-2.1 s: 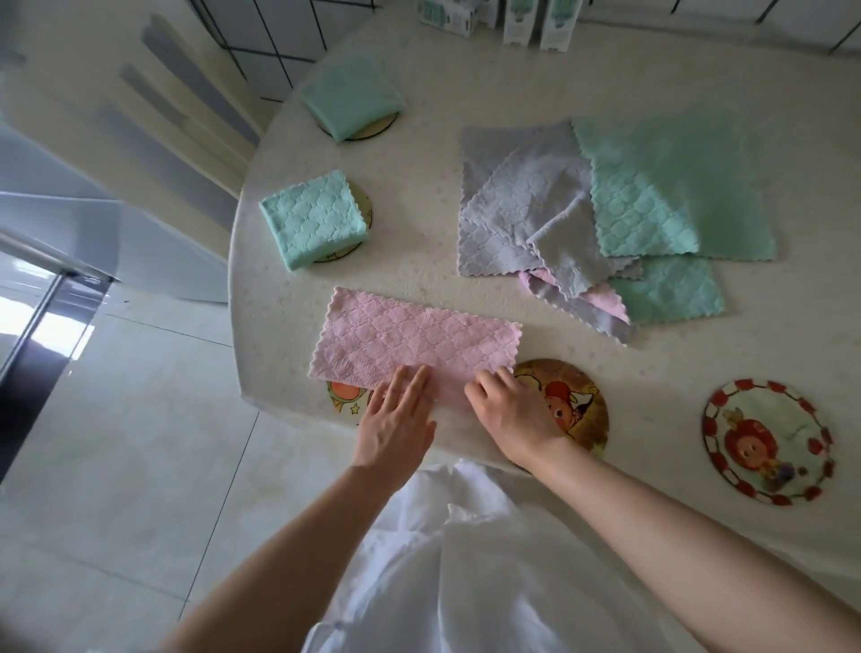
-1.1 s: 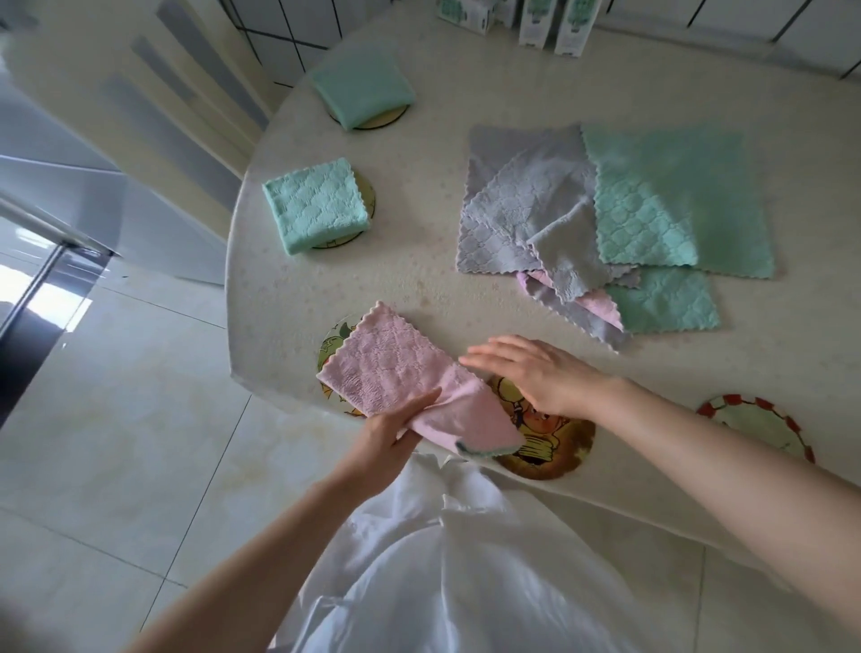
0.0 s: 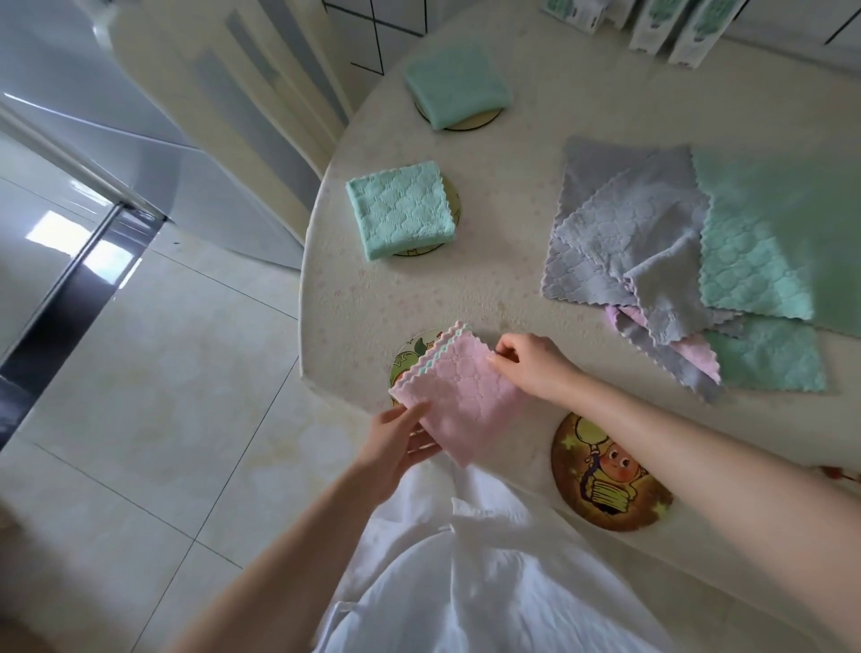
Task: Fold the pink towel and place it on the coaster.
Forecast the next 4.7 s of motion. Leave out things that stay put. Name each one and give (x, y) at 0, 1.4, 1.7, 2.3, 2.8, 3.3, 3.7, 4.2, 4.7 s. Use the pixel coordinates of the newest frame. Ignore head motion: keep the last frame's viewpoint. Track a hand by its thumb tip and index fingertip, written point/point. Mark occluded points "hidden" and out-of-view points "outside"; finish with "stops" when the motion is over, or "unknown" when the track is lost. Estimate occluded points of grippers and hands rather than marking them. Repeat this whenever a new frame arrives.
pink towel with mint backing: (460, 393) (462, 389) (462, 393) (463, 389) (440, 385) (439, 390) (438, 391) (415, 370) (415, 370)
left hand: (431, 406)/(441, 412) (440, 419)/(445, 370) (408, 389)/(411, 364) (409, 384)/(402, 382) (390, 362)/(392, 349) (390, 356)/(387, 350) (385, 356)/(382, 350) (508, 352)/(526, 337) (685, 325)/(696, 317)
right hand: (489, 357)/(501, 369) (479, 414)/(496, 370) (501, 410)/(525, 380) (502, 386)/(521, 404) (485, 403)/(491, 416) (486, 406)/(496, 412) (489, 407)/(499, 416) (654, 409)/(647, 402) (803, 342)/(796, 324)

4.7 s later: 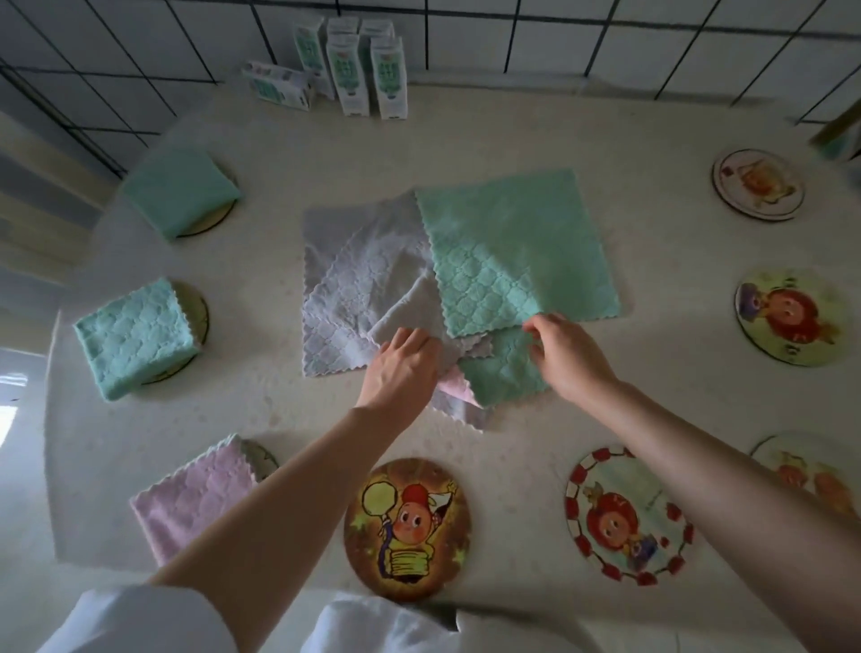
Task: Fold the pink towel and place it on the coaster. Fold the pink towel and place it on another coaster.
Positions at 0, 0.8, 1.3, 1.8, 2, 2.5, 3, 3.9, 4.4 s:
pink towel with mint backing: (517, 253) (510, 236) (509, 226) (544, 162) (548, 184) (519, 416) (525, 550) (505, 508) (504, 506)
left hand: (427, 367)/(433, 356) (465, 306)/(476, 282) (464, 266)/(465, 274) (437, 131)/(452, 119) (427, 167)/(439, 152) (409, 488)/(416, 465) (399, 640)/(420, 619) (409, 473)/(406, 484) (412, 467)/(403, 478)
right hand: (534, 346)/(526, 330) (546, 307)/(532, 280) (608, 255)/(601, 259) (678, 140)/(658, 128) (692, 183)/(677, 169) (669, 490)/(654, 476) (680, 649)/(661, 634) (620, 473)/(620, 472) (607, 458)/(611, 469)

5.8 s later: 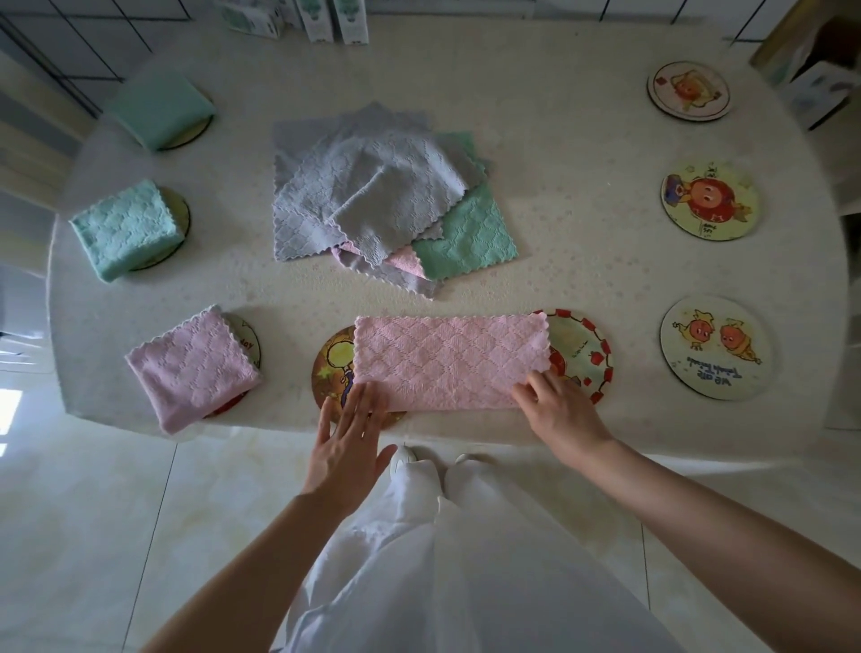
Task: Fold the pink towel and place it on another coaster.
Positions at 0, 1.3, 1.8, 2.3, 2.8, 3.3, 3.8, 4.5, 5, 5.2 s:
pink towel with mint backing: (452, 362) (453, 391) (425, 384) (424, 384) (422, 383) (409, 382) (413, 376) (418, 384) (379, 372) (357, 379)
left hand: (391, 443)/(375, 398) (466, 446)/(477, 414) (427, 426)/(436, 442) (422, 415)/(430, 421) (372, 392)/(371, 394) (353, 387)/(350, 389) (420, 436)/(404, 380) (367, 400)/(357, 385) (331, 389)/(328, 368) (307, 398)/(306, 372)
right hand: (565, 430)/(534, 402) (518, 388)/(474, 390) (520, 393)/(474, 393) (459, 357)/(482, 359) (427, 331)/(441, 342) (422, 326)/(439, 331) (437, 385)/(427, 347) (461, 378)/(470, 376) (425, 368)/(428, 372) (403, 377)/(405, 379)

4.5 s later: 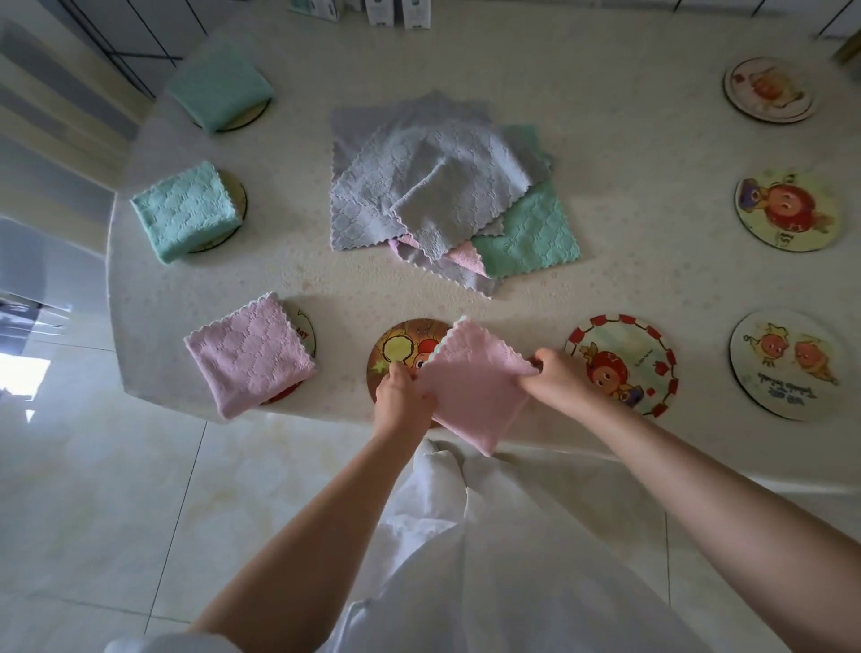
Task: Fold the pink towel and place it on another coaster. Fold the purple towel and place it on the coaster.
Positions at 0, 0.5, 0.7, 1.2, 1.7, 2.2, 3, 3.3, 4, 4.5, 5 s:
pink towel with mint backing: (475, 384) (439, 370) (414, 375) (415, 373) (417, 365) stops
purple towel with gray backing: (436, 174) (436, 174) (436, 174) (436, 174) (436, 174) (436, 174) (454, 181) (441, 127) (621, 151) (610, 340) (612, 350)
left hand: (423, 397)/(413, 381) (392, 385)/(389, 362) (364, 391)/(365, 365) (362, 377)/(364, 358) (367, 312)/(392, 287) (468, 243)/(472, 206) (422, 203)/(434, 211) (376, 117)/(395, 132) (513, 185)/(544, 166) (534, 403)/(563, 394) (517, 323)/(527, 318)
right hand: (521, 380)/(530, 379) (489, 369)/(490, 373) (463, 376)/(464, 378) (468, 369)/(475, 373) (502, 309)/(502, 308) (553, 191)/(514, 166) (523, 121)/(507, 133) (526, 37)/(507, 49) (749, 158)/(746, 142) (727, 447)/(708, 425) (732, 354)/(734, 363)

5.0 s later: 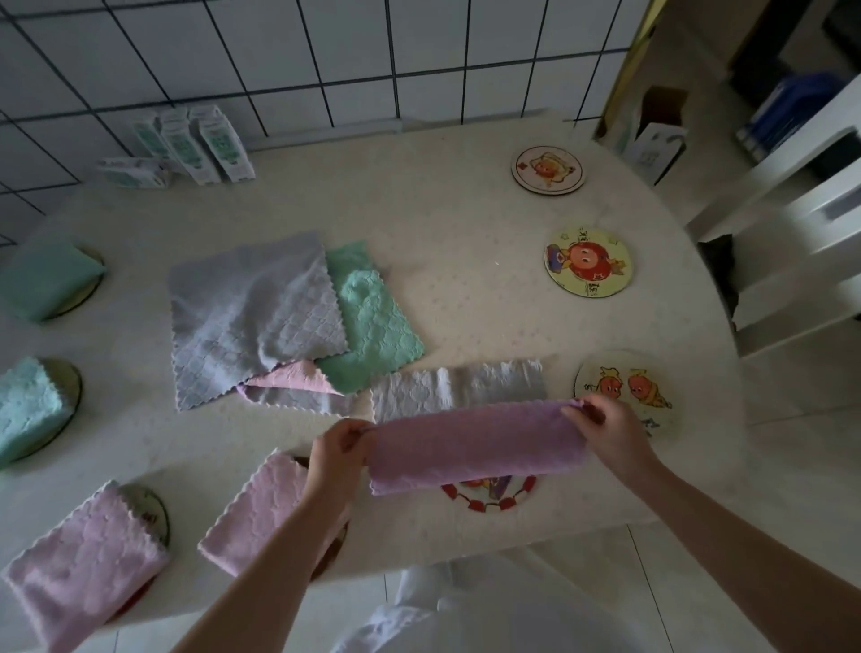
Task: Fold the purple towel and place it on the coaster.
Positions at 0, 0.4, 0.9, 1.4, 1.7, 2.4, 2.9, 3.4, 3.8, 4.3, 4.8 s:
purple towel with gray backing: (474, 434) (465, 417) (464, 417) (470, 407) (464, 403) (463, 409) (466, 408) (482, 411) (498, 436) (466, 426) (461, 431)
left hand: (369, 439)/(376, 433) (368, 392)/(374, 389) (370, 383)/(370, 388) (385, 394)/(380, 378) (482, 496)/(470, 433) (409, 513)/(387, 453) (431, 494)/(393, 440) (537, 457)/(518, 425) (544, 483)/(540, 450) (477, 462)/(485, 462) (424, 451)/(416, 452)
right hand: (565, 413)/(570, 420) (547, 370)/(546, 373) (540, 363)/(548, 370) (551, 363)/(555, 338) (502, 457)/(481, 425) (579, 475)/(545, 439) (577, 457)/(547, 439) (578, 454)/(556, 454) (579, 407)/(538, 415) (541, 415)/(508, 412) (456, 391)/(468, 390)

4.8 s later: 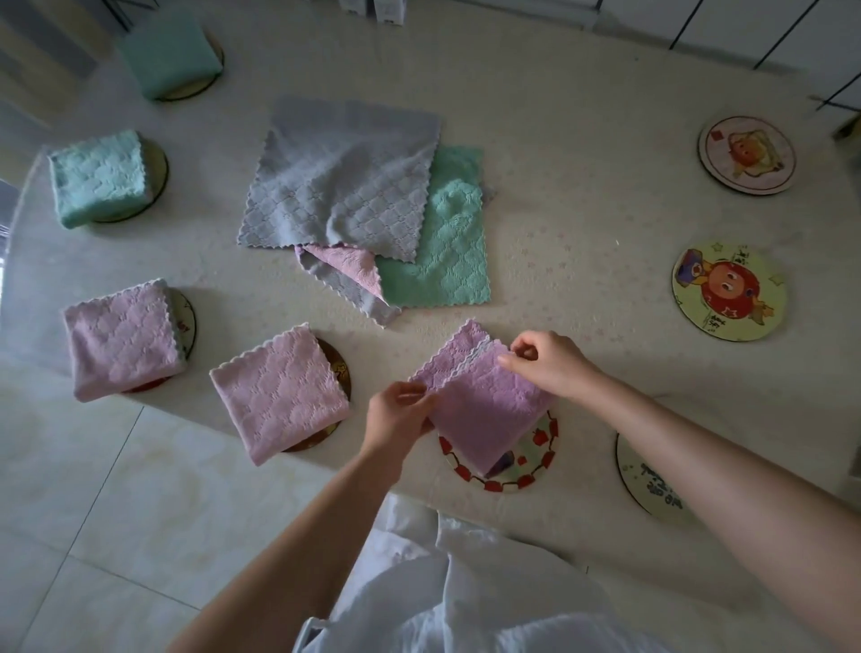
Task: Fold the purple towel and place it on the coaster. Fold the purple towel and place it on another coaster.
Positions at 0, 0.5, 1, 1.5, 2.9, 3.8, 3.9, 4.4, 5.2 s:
purple towel with gray backing: (483, 400) (469, 384) (466, 381) (469, 383) (501, 438) (474, 400) stops
purple towel with gray backing: (343, 179) (343, 179) (343, 179) (343, 179) (343, 179) (343, 179) (343, 179) (339, 178) (358, 118)
left hand: (438, 400)/(430, 396) (421, 389)/(417, 388) (427, 378)/(413, 364) (419, 395)/(442, 357) (440, 410)/(435, 400) (352, 257)/(358, 237) (357, 257)/(362, 227) (362, 259)/(366, 230) (240, 79)/(269, 74)
right hand: (498, 359)/(512, 364) (485, 333)/(501, 335) (496, 338)/(517, 335) (497, 388)/(521, 361) (545, 460)/(558, 459) (432, 270)/(432, 245) (421, 269)/(415, 231) (390, 262)/(385, 245) (406, 41)/(404, 55)

